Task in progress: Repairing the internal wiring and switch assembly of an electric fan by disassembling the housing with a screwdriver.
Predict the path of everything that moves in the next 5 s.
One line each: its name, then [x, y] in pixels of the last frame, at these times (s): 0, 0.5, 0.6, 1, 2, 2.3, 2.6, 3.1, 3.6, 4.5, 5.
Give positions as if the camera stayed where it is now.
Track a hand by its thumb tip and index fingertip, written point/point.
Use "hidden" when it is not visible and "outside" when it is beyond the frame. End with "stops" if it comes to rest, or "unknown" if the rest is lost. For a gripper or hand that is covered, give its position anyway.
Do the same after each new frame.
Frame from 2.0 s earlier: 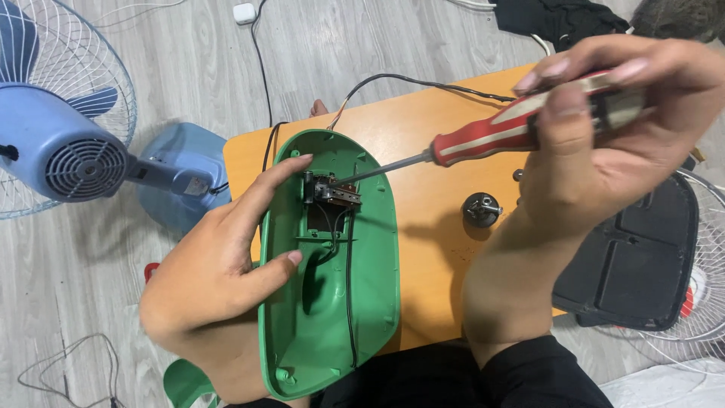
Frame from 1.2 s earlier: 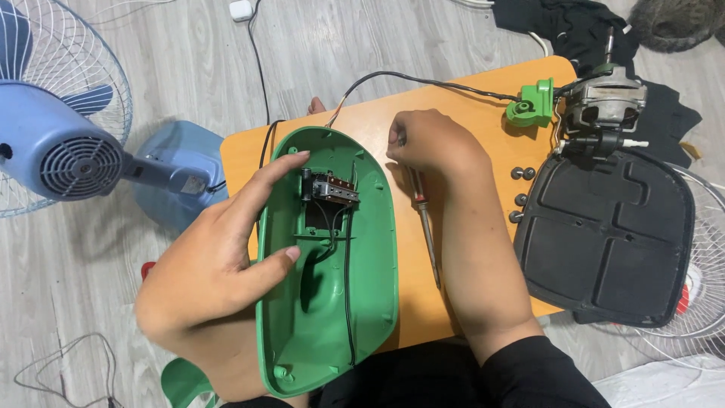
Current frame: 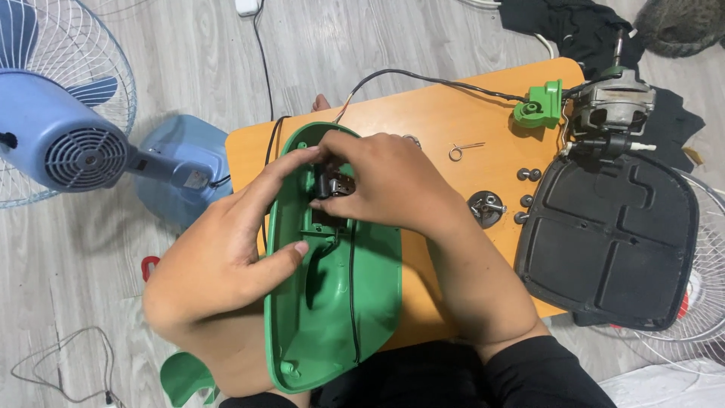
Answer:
small black wired capacitor: [322, 181] [336, 167] [342, 161] [355, 146] [397, 205] [397, 202] [402, 207] [391, 225] [391, 226] [409, 248] [397, 247]
right hand: [325, 206]/[330, 163] [341, 202]/[333, 159] [348, 196]/[333, 154] [366, 173]/[339, 134] [413, 201]/[410, 191] [403, 201]/[398, 192] [396, 215]/[389, 201] [434, 206]/[414, 190] [449, 191]/[444, 187] [405, 256]/[402, 253] [402, 256]/[393, 237]

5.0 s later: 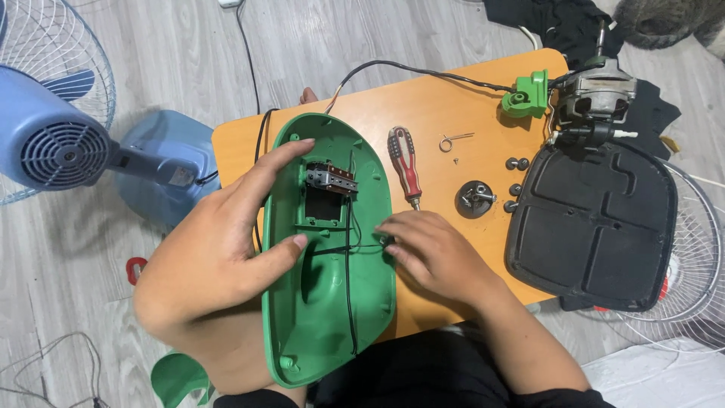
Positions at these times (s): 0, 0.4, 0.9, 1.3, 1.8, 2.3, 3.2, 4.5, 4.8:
green plastic fan base housing: [330, 250] [329, 251] [328, 248] [331, 243] [329, 237] [328, 240] [325, 230] [325, 233] [325, 237]
screwdriver with stars-and-stripes handle: [411, 189] [411, 189] [411, 189] [413, 185] [423, 176] [481, 160] [486, 145] [464, 149] [482, 128]
small black wired capacitor: [387, 240] [387, 234] [387, 232] [390, 222] [393, 217] [395, 218] [405, 223] [399, 223] [399, 224]
left hand: [294, 248]/[303, 143] [293, 247]/[301, 144] [301, 239]/[303, 145] [306, 233]/[308, 145] [300, 233]/[304, 144] [283, 239]/[301, 155] [265, 205]/[292, 146] [271, 207]/[293, 139] [270, 210]/[293, 141]
right hand: [393, 249]/[383, 230] [413, 263]/[430, 227] [430, 232]/[437, 204] [398, 164]/[408, 131] [411, 180]/[419, 125] [527, 161]/[580, 102] [510, 143]/[560, 115] [487, 218]/[528, 193] [482, 164]/[508, 100]

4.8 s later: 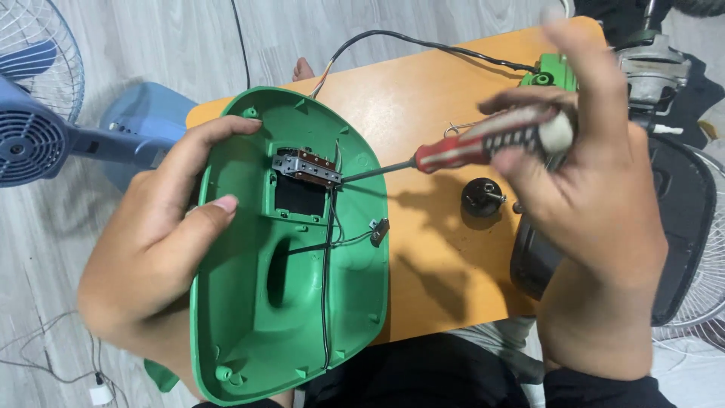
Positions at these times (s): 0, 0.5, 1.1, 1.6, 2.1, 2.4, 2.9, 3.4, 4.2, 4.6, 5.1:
screwdriver with stars-and-stripes handle: [444, 155] [424, 165] [436, 102] [433, 99] stops
small black wired capacitor: [379, 232] [375, 233] [374, 235] [369, 234] [366, 234] [368, 233] [369, 234] [371, 238] stops
right hand: [483, 163]/[521, 84] [476, 142]/[485, 91] [467, 40]/outside [493, 13]/outside [498, 19]/outside [498, 20]/outside [497, 20]/outside [491, 20]/outside [484, 21]/outside [489, 20]/outside [490, 24]/outside

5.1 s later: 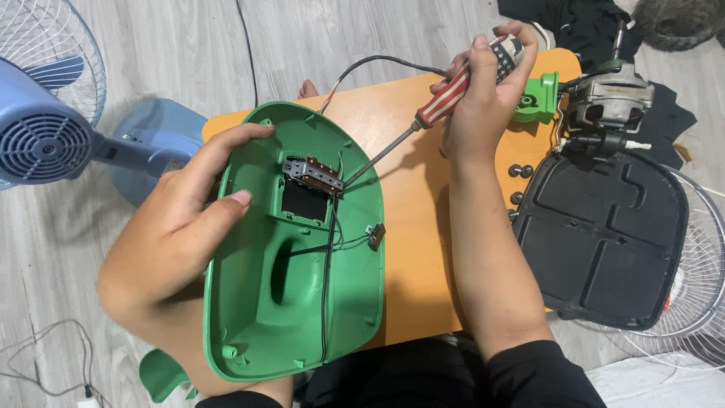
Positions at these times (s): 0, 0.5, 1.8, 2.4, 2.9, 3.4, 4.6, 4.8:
screwdriver with stars-and-stripes handle: [433, 110] [432, 110] [451, 149] [450, 177] [421, 164] [411, 179] [467, 174] [466, 176]
right hand: [483, 48]/[502, 28] [485, 45]/[501, 26] [516, 117]/[541, 92] [525, 168]/[533, 141] [471, 168]/[480, 127] [403, 152]/[417, 122] [533, 163]/[534, 131] [533, 165]/[534, 132]

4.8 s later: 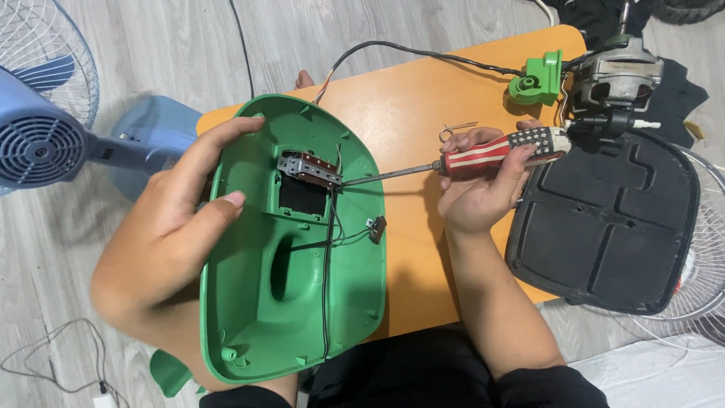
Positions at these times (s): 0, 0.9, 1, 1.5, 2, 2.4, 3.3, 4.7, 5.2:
screwdriver with stars-and-stripes handle: [461, 163] [454, 155] [453, 152] [441, 178] [423, 160] [435, 156] [428, 156] [400, 135] [509, 208]
right hand: [529, 149]/[529, 115] [507, 147]/[516, 114] [494, 142]/[535, 101] [495, 206]/[533, 185] [449, 144]/[459, 106] [474, 141]/[476, 101] [487, 187]/[481, 161] [410, 114]/[454, 47] [540, 189]/[612, 149]

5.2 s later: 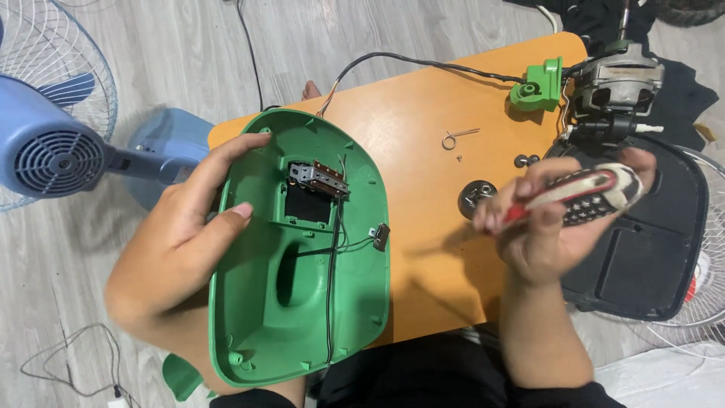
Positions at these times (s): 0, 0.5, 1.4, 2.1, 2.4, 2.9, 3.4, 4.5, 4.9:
screwdriver with stars-and-stripes handle: [510, 214] [396, 213] hidden [417, 226] [423, 230] [472, 174] [466, 164] [465, 162] [452, 169]
small black wired capacitor: [381, 237] [375, 240] hidden [362, 245] [367, 238] [374, 231] [374, 229] [371, 233] [368, 234]
right hand: [540, 195]/[612, 156] [383, 203]/[391, 155] [324, 200]/[326, 166] [390, 198]/[391, 153] [393, 189]/[396, 149] [536, 121]/[539, 107] [544, 135]/[551, 117] [543, 133]/[553, 114] [522, 161]/[545, 116]

